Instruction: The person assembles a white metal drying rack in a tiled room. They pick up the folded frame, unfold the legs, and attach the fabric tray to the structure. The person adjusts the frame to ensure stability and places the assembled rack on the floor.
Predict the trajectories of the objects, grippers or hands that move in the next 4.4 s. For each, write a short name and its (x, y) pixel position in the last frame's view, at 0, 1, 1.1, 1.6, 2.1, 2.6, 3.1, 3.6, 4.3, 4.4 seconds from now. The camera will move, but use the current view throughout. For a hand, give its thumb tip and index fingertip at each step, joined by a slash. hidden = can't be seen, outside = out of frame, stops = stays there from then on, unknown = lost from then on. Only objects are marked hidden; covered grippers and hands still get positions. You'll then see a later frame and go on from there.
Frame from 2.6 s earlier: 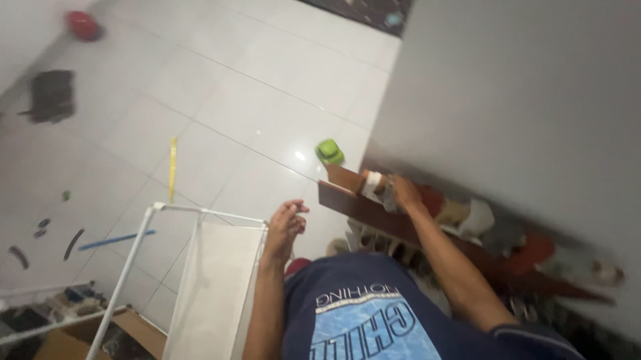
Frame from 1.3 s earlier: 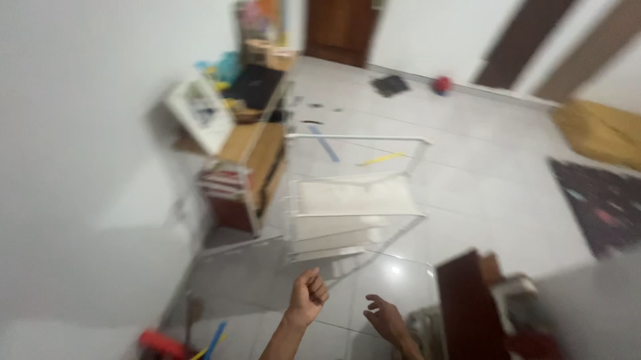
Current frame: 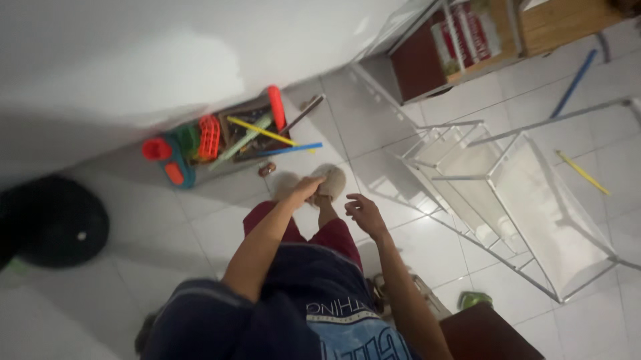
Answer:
small beige sock: (302, 105) (302, 105) (302, 105) (315, 121) (331, 140) (381, 166) (369, 216) (359, 221) (359, 276) (357, 291)
left hand: (325, 177)/(320, 189) (340, 127)/(336, 126) (339, 124)/(334, 121) (316, 117)/(313, 113) (345, 127)/(346, 126) (391, 152)/(393, 150) (365, 197)/(363, 199) (370, 248)/(373, 246) (374, 314)/(377, 316) (372, 331)/(375, 331)
right hand: (348, 206)/(349, 197) (354, 148)/(352, 146) (354, 153)/(352, 150) (357, 160)/(355, 158) (366, 170)/(359, 168) (394, 166)/(392, 162) (383, 229)/(384, 228) (389, 258)/(387, 257) (385, 339)/(382, 327) (373, 348)/(375, 335)

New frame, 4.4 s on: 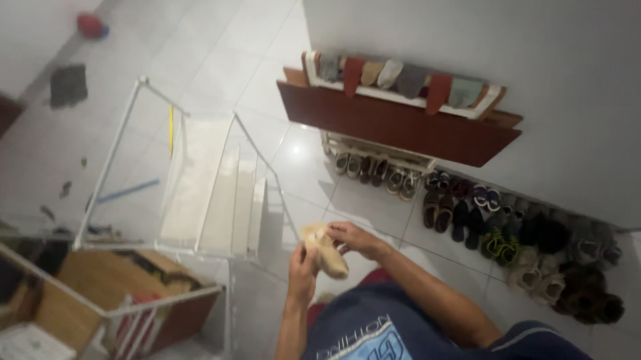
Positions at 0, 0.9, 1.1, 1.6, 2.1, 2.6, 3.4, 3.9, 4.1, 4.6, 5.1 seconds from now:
small beige sock: (325, 251) (410, 136) (424, 132) (424, 116) (399, 56) (395, 73) (394, 63) stops
left hand: (315, 247)/(319, 237) (401, 136)/(414, 132) (412, 126)/(426, 126) (416, 115)/(424, 116) (335, 84)/(339, 85) (296, 143)/(301, 142) (378, 180)/(381, 178) (371, 254)/(370, 247) (363, 303)/(362, 293) (373, 350)/(362, 329) (539, 325)/(502, 242)
right hand: (327, 232)/(321, 234) (447, 137)/(444, 129) (449, 131)/(452, 124) (432, 111)/(436, 101) (405, 54)/(403, 53) (402, 66)/(403, 68) (386, 94)/(375, 87) (373, 182)/(357, 180) (364, 215)/(352, 216) (348, 241)/(337, 240) (357, 227)/(347, 225)

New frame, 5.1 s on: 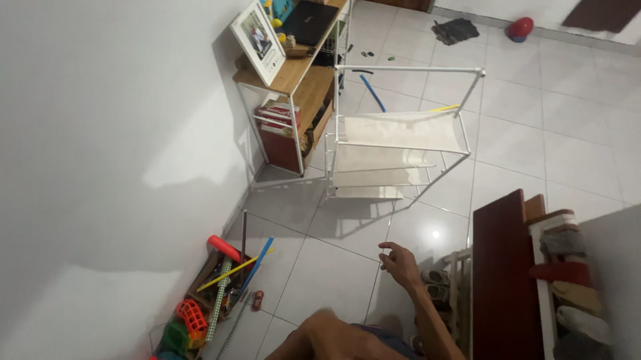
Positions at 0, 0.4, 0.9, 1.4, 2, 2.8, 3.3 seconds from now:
white rack section with one fabric tray and rail: (401, 131) (401, 131) (401, 131) (401, 131) (401, 131) (401, 131) (425, 143)
left hand: outside outside (380, 351)/(436, 358) (449, 297)/(493, 306) (485, 177)/(509, 190) (375, 151)/(375, 154) (365, 151)/(362, 157)
right hand: (381, 254)/(381, 246) (404, 261)/(404, 253) (409, 261)/(410, 252) (453, 244)/(451, 238) (508, 216)/(505, 210) (496, 187)/(494, 185) (493, 164)/(501, 163)

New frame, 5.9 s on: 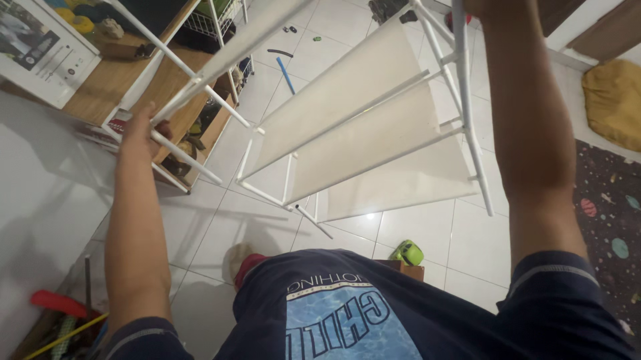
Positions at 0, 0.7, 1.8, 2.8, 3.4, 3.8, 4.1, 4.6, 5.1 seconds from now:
white rack section with one fabric tray and rail: (245, 40) (253, 83) (255, 129) (170, 63) (102, 46) (175, 14) (243, 1) (147, 142) (215, 163)
white rack base with several fabric shelves: (356, 135) (356, 135) (267, 201) (309, 122) (322, 128) (328, 134) (328, 120) (274, 116) (274, 116)
left hand: (150, 104)/(155, 109) (303, 65)/(318, 49) (386, 111)/(391, 103) (287, 173)/(285, 142) (295, 134)/(289, 104) (300, 126)/(287, 88) (290, 137)/(277, 96) (294, 199)/(294, 175) (326, 221)/(333, 211)

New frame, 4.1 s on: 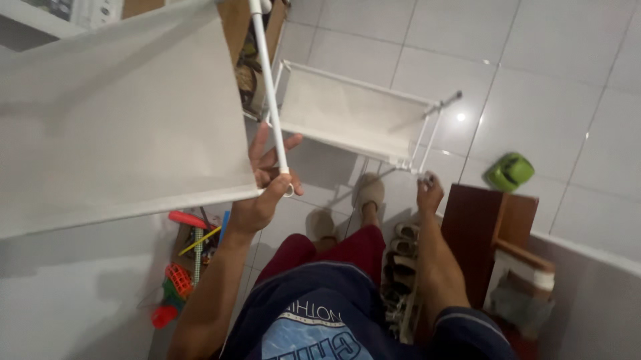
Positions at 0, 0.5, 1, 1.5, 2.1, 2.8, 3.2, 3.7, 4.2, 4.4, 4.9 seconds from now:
white rack section with one fabric tray and rail: (110, 125) (140, 211) (234, 162) (320, 182) (376, 174) (377, 159) (312, 177) (267, 228) (278, 243) (281, 250) (291, 207)
white rack base with several fabric shelves: (353, 115) (225, 242) stops
left hand: (287, 180)/(264, 126) (302, 242)/(301, 212) (348, 241)/(358, 227) (295, 194)/(317, 190) (261, 154)/(247, 148) (187, 118)/(195, 112) (125, 124)/(134, 125) (52, 163)/(87, 177) (65, 160)/(97, 172) (75, 160)/(99, 171) (123, 138)/(160, 153)
right hand: (418, 175)/(425, 169) (393, 194)/(392, 183) (373, 121)/(368, 135) (393, 127)/(380, 147) (572, 163)/(585, 186) outside (530, 62)/(530, 61) (460, 115)/(454, 120) (460, 142)/(456, 156) (454, 147)/(449, 156) (453, 163)/(440, 150)

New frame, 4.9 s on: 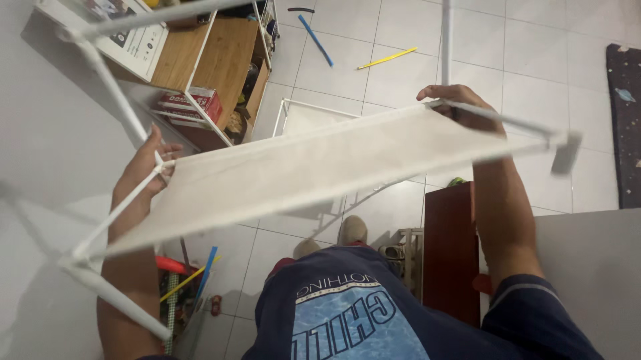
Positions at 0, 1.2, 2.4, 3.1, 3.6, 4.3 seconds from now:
white rack section with one fabric tray and rail: (311, 170) (299, 119) (300, 119) (313, 141) (337, 173) (320, 158)
left hand: (152, 129)/(179, 149) (171, 173)/(188, 179) (158, 181)/(175, 189) (174, 197)/(177, 184) (162, 187)/(171, 178) (167, 190)/(144, 172)
right hand: (436, 94)/(424, 95) (452, 109)/(439, 121) (458, 101)/(458, 121) (451, 112)/(446, 97) (489, 91)/(475, 101) (486, 89)/(473, 98)

